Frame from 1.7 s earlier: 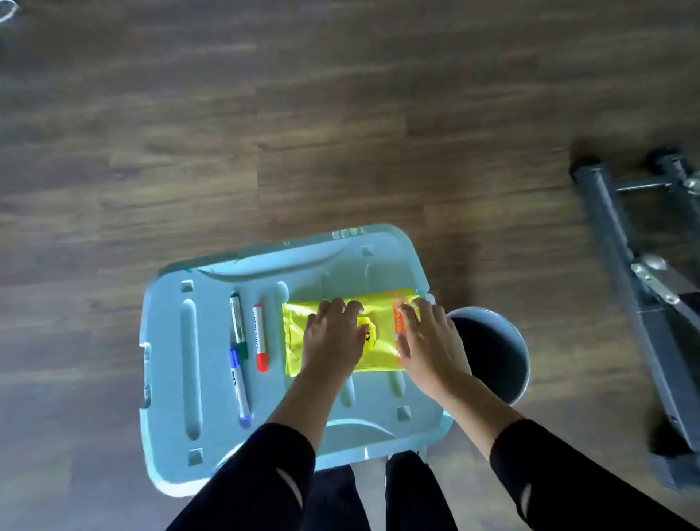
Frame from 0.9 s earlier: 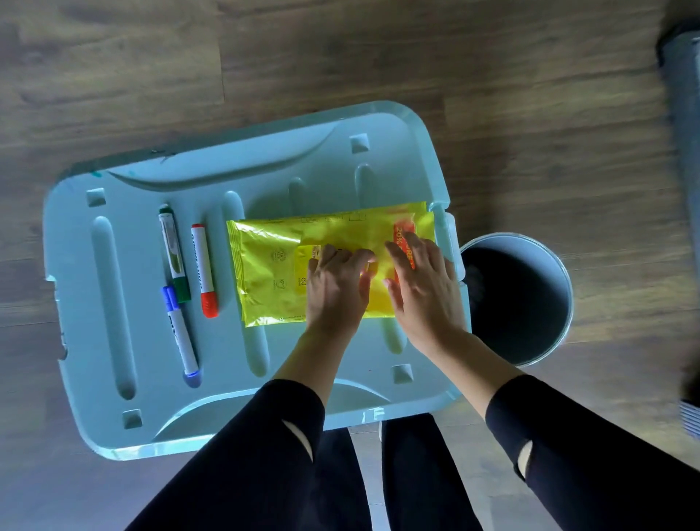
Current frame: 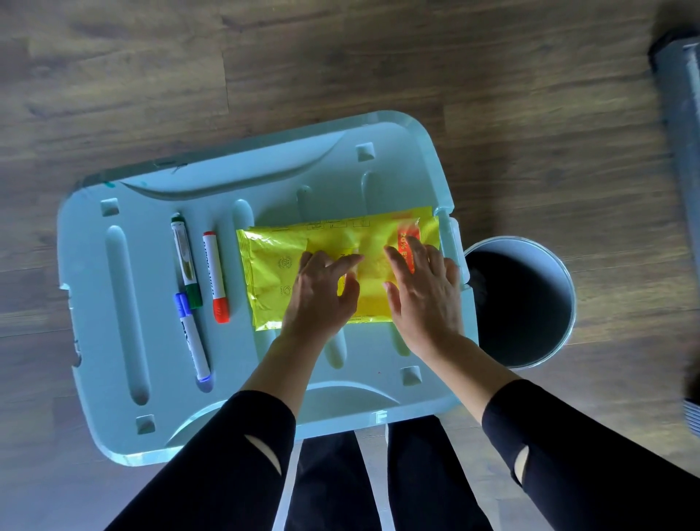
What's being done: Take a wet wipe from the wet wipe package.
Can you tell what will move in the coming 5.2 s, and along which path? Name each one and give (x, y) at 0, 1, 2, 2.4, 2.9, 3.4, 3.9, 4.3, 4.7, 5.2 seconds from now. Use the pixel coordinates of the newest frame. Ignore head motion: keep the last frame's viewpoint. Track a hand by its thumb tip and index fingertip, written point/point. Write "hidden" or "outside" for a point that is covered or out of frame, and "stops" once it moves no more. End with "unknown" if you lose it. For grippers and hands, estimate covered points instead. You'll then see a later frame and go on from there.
left hand: (352, 271)/(357, 255) (318, 284)/(307, 274) (286, 289)/(288, 267) stops
right hand: (391, 282)/(394, 250) (375, 286)/(375, 257) (327, 284)/(323, 274) (324, 276)/(324, 278) (313, 283)/(325, 267) (327, 281)/(323, 277) (324, 278)/(324, 276) (322, 272)/(330, 263) (319, 266)/(326, 262) (336, 259)/(338, 252)

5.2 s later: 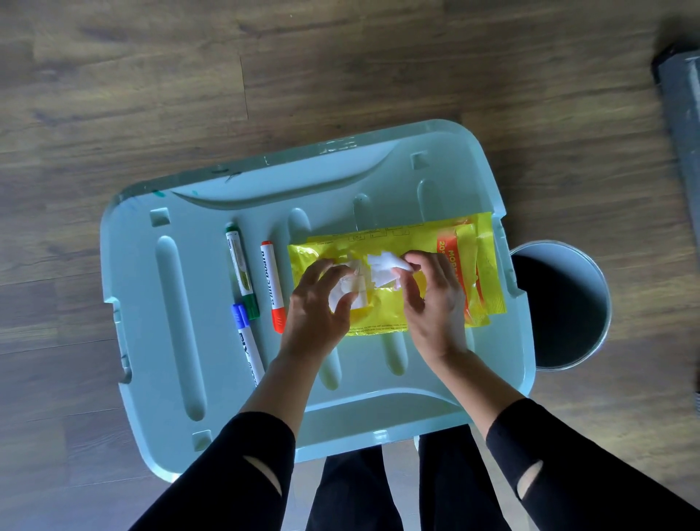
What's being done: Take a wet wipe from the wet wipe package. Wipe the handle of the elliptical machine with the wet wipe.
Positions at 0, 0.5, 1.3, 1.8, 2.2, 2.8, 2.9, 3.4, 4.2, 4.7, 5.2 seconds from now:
white wet wipe: (387, 267) (435, 263) (452, 270) (450, 276) (450, 277) (557, 335) (616, 372) hidden hidden hidden hidden
left hand: (349, 294)/(351, 273) (366, 290)/(361, 260) (414, 313)/(420, 283) (410, 313)/(412, 279) (410, 303)/(408, 265) (539, 325)/(561, 287) (594, 350)/(630, 318) unknown
right hand: (407, 267)/(406, 260) (447, 269)/(448, 251) (461, 276)/(463, 256) (459, 280)/(460, 261) (463, 281)/(465, 264) (572, 337)/(592, 328) (627, 368)/(670, 369) unknown

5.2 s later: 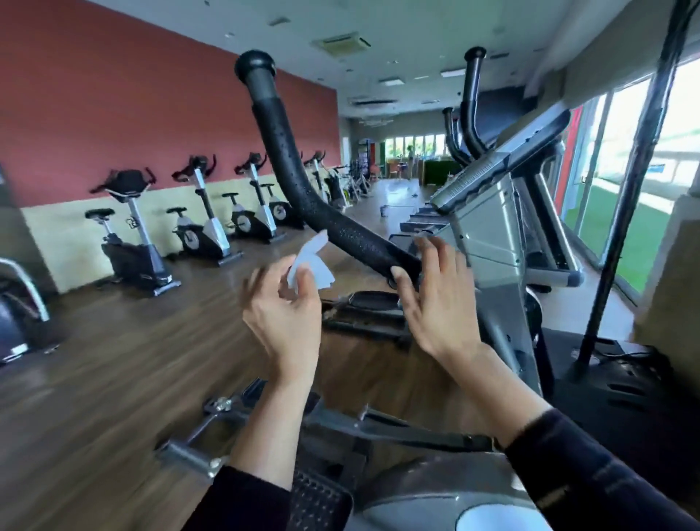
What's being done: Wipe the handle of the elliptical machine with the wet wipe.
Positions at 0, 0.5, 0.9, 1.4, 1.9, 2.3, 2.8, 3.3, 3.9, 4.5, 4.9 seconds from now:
white wet wipe: (313, 264) (297, 190) (298, 186) (284, 157) (277, 137) (277, 122) (273, 110) (280, 125) (281, 116) (267, 121) (277, 108)
left hand: (298, 273)/(299, 260) (288, 192)/(285, 169) (297, 188)/(291, 177) (286, 159)/(280, 148) (279, 140)/(274, 126) (280, 124)/(283, 126) (273, 112)/(273, 100) (287, 126)/(285, 126) (285, 114)/(281, 110) (277, 124)/(261, 120) (284, 109)/(273, 104)
right hand: (399, 264)/(418, 243) (352, 201)/(350, 189) (322, 186)/(309, 174) (305, 170)/(291, 142) (301, 164)/(293, 131) (298, 159)/(290, 127) (297, 159)/(294, 125) (296, 165)/(302, 127) (296, 165)/(293, 131) (297, 166)/(293, 132) (291, 160)/(289, 124)

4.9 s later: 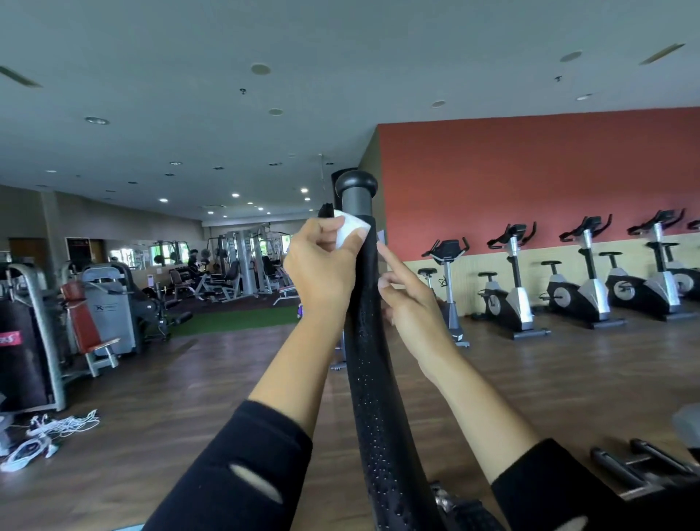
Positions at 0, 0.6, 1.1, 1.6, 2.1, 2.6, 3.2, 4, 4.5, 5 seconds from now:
white wet wipe: (350, 228) (356, 264) (359, 248) (356, 288) (361, 288) (350, 303) (347, 255) (348, 262) (346, 290) (351, 308)
left hand: (360, 227)/(347, 223) (367, 260)/(347, 255) (367, 247)/(351, 242) (364, 286)/(346, 284) (371, 289)/(351, 281) (368, 302)/(348, 297) (349, 253)/(348, 249) (349, 251)/(347, 249) (340, 287)/(343, 279) (346, 302)/(345, 298)
right hand: (377, 281)/(376, 240) (374, 292)/(375, 240) (374, 296)/(377, 243) (377, 320)/(380, 263) (377, 329)/(379, 275) (382, 321)/(381, 266) (368, 284)/(371, 237) (372, 294)/(368, 246) (378, 315)/(373, 268) (381, 325)/(374, 276)

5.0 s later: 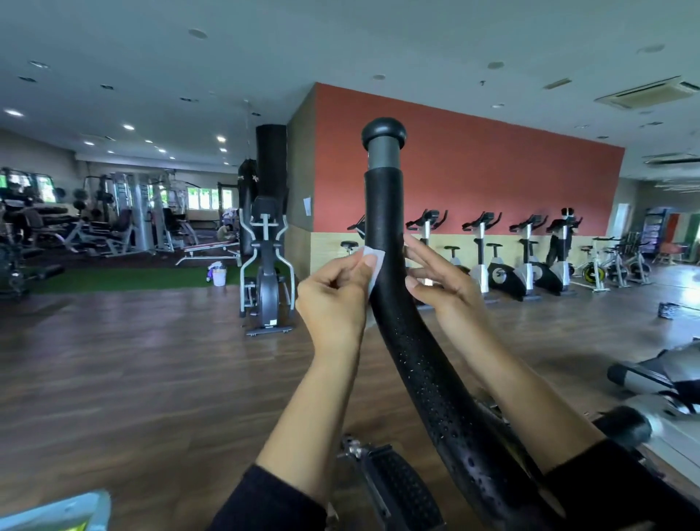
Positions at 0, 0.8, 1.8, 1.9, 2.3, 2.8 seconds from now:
white wet wipe: (373, 265) (394, 293) (392, 315) (395, 295) (396, 284) (397, 279)
left hand: (370, 258)/(365, 254) (398, 275)/(387, 268) (405, 304)/(383, 293) (406, 280)/(386, 273) (411, 270)/(387, 262) (405, 276)/(391, 266)
right hand: (403, 284)/(402, 234) (408, 322)/(414, 269) (435, 339)/(406, 276) (435, 339)/(409, 277) (430, 342)/(411, 278) (435, 346)/(422, 282)

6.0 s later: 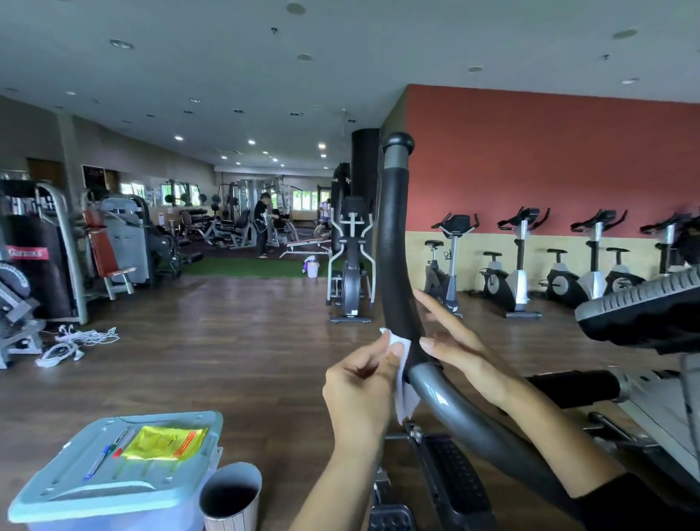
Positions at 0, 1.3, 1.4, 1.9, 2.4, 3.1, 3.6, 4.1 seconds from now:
white wet wipe: (400, 367) (386, 288) (381, 269) (379, 253) (381, 225) (392, 198) (390, 203) (371, 260)
left hand: (399, 347)/(395, 335) (381, 275)/(380, 273) (377, 260)/(377, 257) (382, 249)/(374, 237) (377, 226)/(379, 212) (389, 196)/(388, 183) (387, 205)/(388, 193) (378, 264)/(367, 246)
right hand: (420, 345)/(410, 289) (394, 288)/(390, 259) (393, 287)/(390, 258) (397, 253)/(384, 223) (398, 229)/(397, 190) (393, 220)/(391, 185) (391, 239)/(394, 206) (393, 277)/(395, 262)

